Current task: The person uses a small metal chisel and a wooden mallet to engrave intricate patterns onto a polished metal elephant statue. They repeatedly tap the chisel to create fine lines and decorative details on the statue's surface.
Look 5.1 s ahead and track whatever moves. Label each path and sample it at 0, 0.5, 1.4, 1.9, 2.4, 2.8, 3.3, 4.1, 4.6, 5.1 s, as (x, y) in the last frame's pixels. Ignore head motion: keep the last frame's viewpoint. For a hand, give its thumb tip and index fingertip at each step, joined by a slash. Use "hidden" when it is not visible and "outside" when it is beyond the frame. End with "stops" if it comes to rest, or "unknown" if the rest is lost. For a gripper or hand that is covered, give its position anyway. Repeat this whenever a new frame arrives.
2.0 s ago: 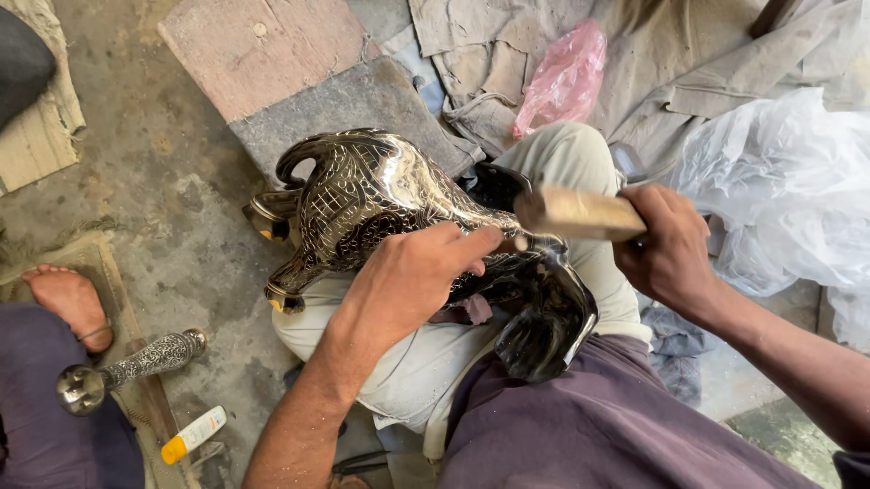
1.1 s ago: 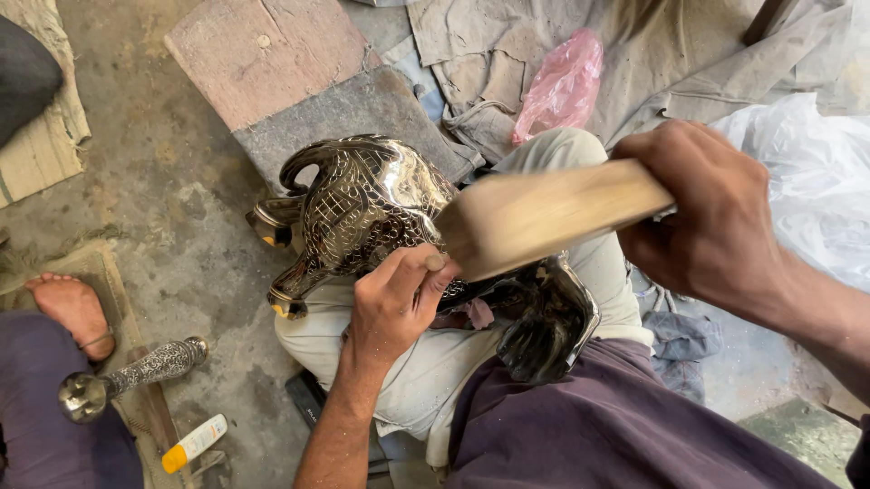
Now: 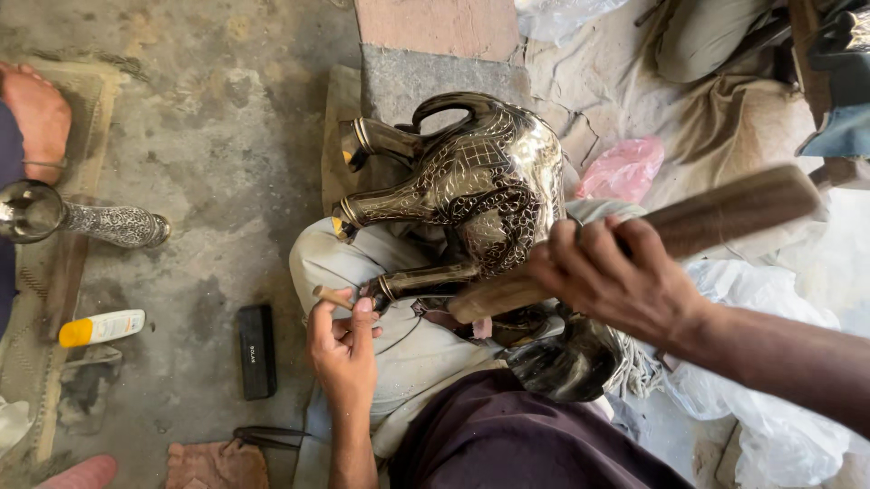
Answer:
wooden mallet: (639, 242) (657, 281) (707, 300) (675, 318) (704, 328) (722, 276) (697, 273) (721, 320) (713, 293) (810, 286)
small metal chisel: (343, 302) (360, 294) (333, 288) (348, 287) (500, 258) (546, 276) (582, 277) (640, 278) (626, 266) (610, 253)
engraved metal elephant statue: (496, 224) (499, 230) (485, 220) (490, 226) (489, 205) stops
left hand: (363, 303)/(351, 293) (373, 299)/(375, 303) (349, 292)/(350, 301) (371, 288)/(350, 291) (526, 270)/(506, 251) (574, 277)/(551, 267) (572, 276)/(560, 259) (610, 278)/(630, 265) (587, 291)/(608, 263) (601, 283)/(620, 240)
right hand: (580, 223)/(571, 213) (632, 293)/(648, 282) (624, 360)/(632, 329) (631, 362)/(647, 329) (663, 383)/(694, 358) (694, 332)/(739, 302) (761, 294)/(767, 263) (680, 347)/(715, 337) (749, 320)/(784, 294) (740, 336)/(806, 307)

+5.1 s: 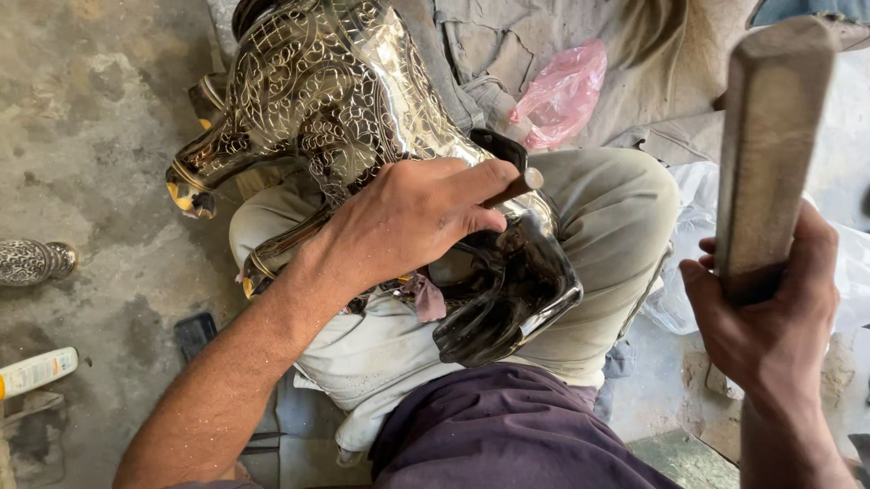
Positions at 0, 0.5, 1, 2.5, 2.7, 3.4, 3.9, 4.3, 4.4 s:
wooden mallet: (764, 183) (712, 198) (565, 192) (556, 188) (586, 213) (727, 192) (758, 194) (655, 164) (735, 152)
small metal chisel: (508, 190) (531, 202) hidden hidden hidden (436, 216) (537, 180) (522, 171) (513, 169)
left hand: (506, 229)/(515, 172) (506, 226)/(524, 186) (443, 226)/(424, 209) (465, 228)/(448, 212) (457, 238)/(444, 220) (469, 216)/(451, 200) (513, 209)/(528, 163) (509, 210)/(512, 163) (509, 209)/(507, 161)
right hand: (693, 259)/(763, 209) (691, 244)/(731, 196) (662, 178)/(604, 139) (647, 153)/(615, 122) (626, 166)/(638, 101) (714, 228)/(780, 183) (704, 254)/(757, 226) (694, 223)/(715, 187) (688, 216)/(720, 182)

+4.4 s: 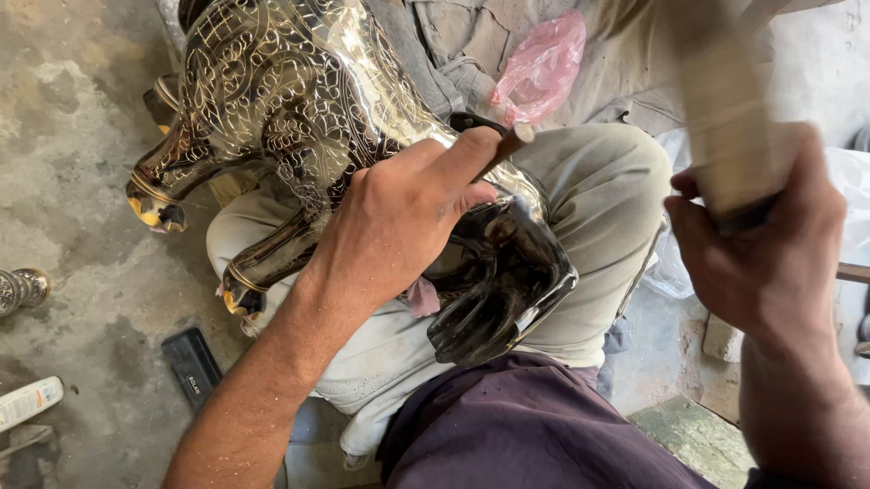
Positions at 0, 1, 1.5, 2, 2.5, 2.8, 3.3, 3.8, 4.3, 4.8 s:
wooden mallet: (727, 122) (565, 170) (710, 250) (639, 227) (692, 198) (720, 254) (646, 236) (649, 259) (776, 193) (800, 145)
small metal chisel: (499, 153) (505, 169) (508, 177) (557, 200) (545, 170) (551, 175) (550, 211) (523, 253) (496, 164) (534, 175)
left hand: (498, 196)/(493, 145) (460, 207)/(441, 199) (508, 206)/(522, 152) (509, 198)/(531, 182) (491, 185)/(514, 167) (488, 187)/(515, 169) (502, 217)/(522, 195) (483, 219)/(497, 218) (500, 207)/(500, 149) (500, 192)/(525, 155)
right hand: (682, 191)/(712, 154) (699, 162)/(663, 108) (653, 302)/(695, 272) (616, 300)/(668, 255) (621, 288)/(675, 246) (627, 285)/(697, 232) (628, 294)/(681, 255) (647, 294)/(702, 267) (685, 263)/(735, 225) (721, 221)/(784, 175)

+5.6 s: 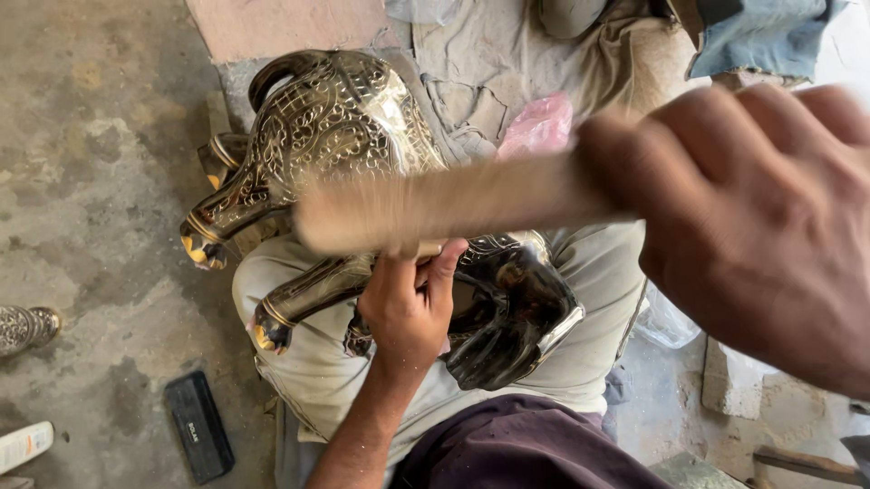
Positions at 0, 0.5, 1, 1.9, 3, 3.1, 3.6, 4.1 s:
wooden mallet: (530, 193) (507, 260) (522, 207) (677, 223) (661, 179) (641, 164) (662, 167) (678, 196)
small metal chisel: (430, 249) hidden hidden (492, 189) (438, 226) (439, 228) (512, 213) (520, 219)
left hand: (455, 245)/(433, 255) (442, 255)/(420, 257) (453, 244)/(432, 245) (498, 224)/(503, 176) (470, 237)/(443, 220) (465, 243)/(442, 225) (492, 239)/(507, 203) (477, 227)/(520, 204)
right hand: (648, 174)/(607, 124) (623, 231)/(576, 172) (648, 175)/(601, 122) (655, 280)/(690, 265) (690, 234)/(712, 197) (697, 224)/(715, 184) (697, 227)/(724, 184) (673, 244)/(701, 203)

